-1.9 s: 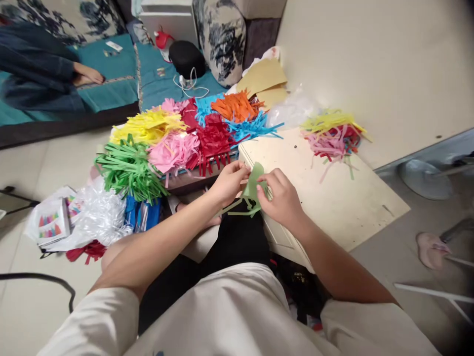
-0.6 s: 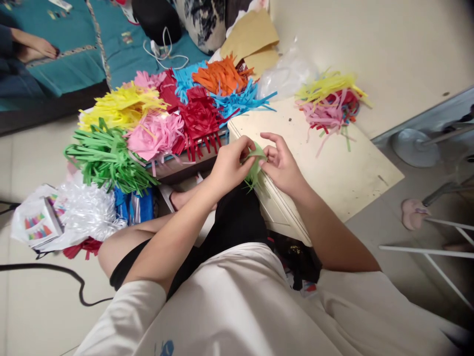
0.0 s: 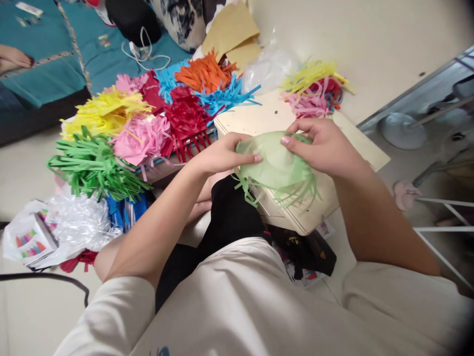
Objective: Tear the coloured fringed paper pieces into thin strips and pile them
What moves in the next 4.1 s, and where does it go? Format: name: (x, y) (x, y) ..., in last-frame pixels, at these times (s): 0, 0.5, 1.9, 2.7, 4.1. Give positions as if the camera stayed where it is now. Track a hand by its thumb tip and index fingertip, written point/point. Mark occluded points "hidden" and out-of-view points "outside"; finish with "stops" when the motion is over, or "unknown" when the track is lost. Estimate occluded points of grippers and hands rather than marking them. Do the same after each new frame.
left hand: (265, 163)/(255, 156) (257, 158)/(265, 146) (268, 180)/(266, 176) (262, 174)/(267, 165) (258, 165)/(251, 169)
right hand: (276, 144)/(285, 146) (285, 166)/(290, 160) (290, 176)/(291, 179) (289, 170)/(290, 173) (289, 166)/(288, 172)

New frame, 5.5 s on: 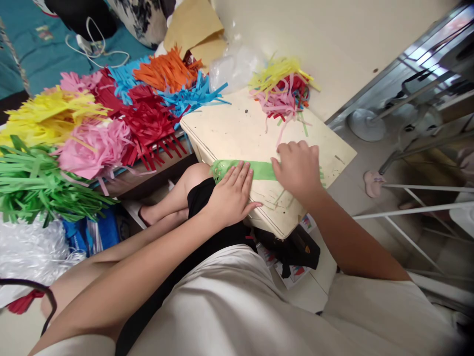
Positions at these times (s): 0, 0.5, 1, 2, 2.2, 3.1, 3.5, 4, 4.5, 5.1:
light green fringed paper: (259, 170) (254, 171) (250, 173) (250, 172) (251, 172) (249, 169) stops
left hand: (263, 204)/(253, 171) (231, 186)/(245, 174) (236, 175)/(236, 179) (235, 167)/(233, 165) (235, 171)/(242, 175) (235, 169)/(235, 173) (232, 165)/(230, 168) (229, 162)/(229, 166) (237, 167)/(236, 174) (237, 161)/(233, 166)
right hand: (271, 159)/(273, 157) (262, 188)/(256, 180) (260, 182)/(256, 183) (264, 171)/(265, 174) (263, 170)/(261, 170) (262, 170)/(264, 176) (263, 167)/(270, 175) (266, 167)/(262, 172) (260, 172)/(259, 176) (261, 167)/(263, 174)

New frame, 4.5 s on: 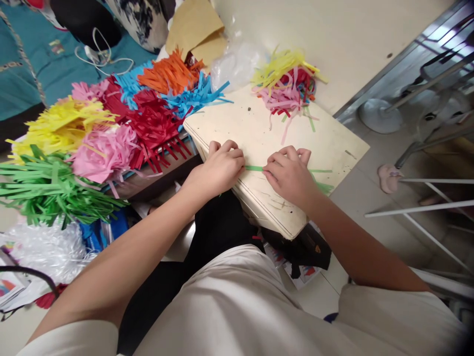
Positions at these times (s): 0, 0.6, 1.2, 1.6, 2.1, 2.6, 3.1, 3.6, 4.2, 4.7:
light green fringed paper: (254, 168) (254, 166) (255, 166) (254, 165) (257, 166) (247, 184) (183, 201) (163, 206) (168, 218) (177, 217)
left hand: (241, 166)/(241, 173) (240, 161)/(237, 165) (238, 160)/(237, 161) (237, 160)/(242, 161) (249, 179)/(256, 171) (234, 182)/(240, 186) (175, 204)/(181, 205) (150, 188)/(159, 188) (154, 200)/(165, 200) (172, 198)/(172, 197)
right hand: (265, 171)/(264, 175) (266, 166)/(268, 172) (268, 164)/(272, 169) (271, 164)/(264, 167) (265, 177)/(257, 171) (250, 188)/(253, 190) (181, 206)/(202, 198) (144, 188)/(156, 173) (152, 207)/(166, 194) (157, 202)/(173, 190)

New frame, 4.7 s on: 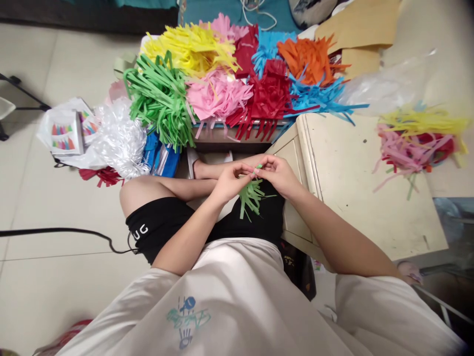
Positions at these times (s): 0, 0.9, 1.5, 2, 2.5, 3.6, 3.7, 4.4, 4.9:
light green fringed paper: (251, 193) (253, 197) (262, 203) (267, 206) (259, 193) (236, 195) stops
left hand: (262, 177)/(254, 173) (255, 183)/(250, 180) (258, 191)/(254, 184) (260, 193)/(256, 186) (263, 180)/(255, 177) (257, 178)/(252, 179) (257, 179)/(252, 180) (253, 182)/(251, 179) (253, 181)/(252, 181)
right hand: (249, 172)/(260, 169) (255, 169)/(261, 172) (401, 94)/(392, 95) (362, 100)/(370, 97) unknown

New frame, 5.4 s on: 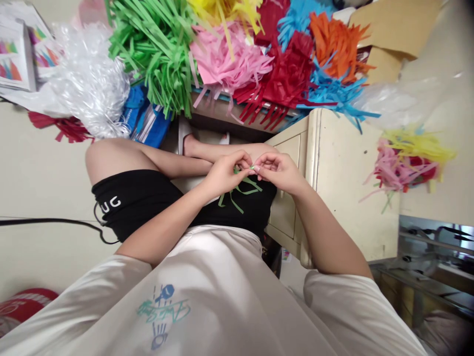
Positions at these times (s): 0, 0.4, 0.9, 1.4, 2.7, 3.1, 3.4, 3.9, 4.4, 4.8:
light green fringed paper: (244, 183) (242, 180) (244, 178) (242, 170) outside (457, 166) stops
left hand: (253, 171)/(250, 168) (255, 168)/(248, 169) (255, 169)/(248, 168) (248, 168)/(244, 167) (214, 155)/(217, 157) (216, 150)/(219, 154) (216, 140)/(217, 145) (220, 28)/(228, 30) outside outside/(218, 1)
right hand: (250, 169)/(256, 168) (249, 166)/(257, 165) (247, 167)/(254, 165) (253, 158)/(261, 160) outside (365, 144)/(362, 148) (295, 128)/(308, 143) (281, 132)/(292, 145) (278, 132)/(287, 146) (276, 135)/(284, 148)

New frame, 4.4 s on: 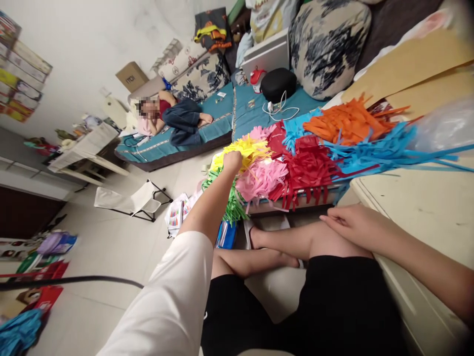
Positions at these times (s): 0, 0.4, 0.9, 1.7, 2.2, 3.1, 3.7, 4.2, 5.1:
yellow fringed paper: hidden hidden hidden (241, 153) (228, 135) (349, 268) (428, 304) outside outside
left hand: (241, 157)/(240, 159) (246, 158)/(244, 159) (237, 159)/(237, 157) (235, 158)/(233, 158) (203, 117)/(204, 122) (356, 249)/(324, 248) (429, 279)/(417, 278) outside/(450, 258) (453, 342)/(469, 332)
right hand: (320, 218)/(344, 228) (322, 220)/(342, 231) (321, 219)/(343, 230) (320, 219)/(342, 230) (319, 219)/(341, 230) (339, 282)/(354, 264) (460, 289)/(448, 288) outside unknown

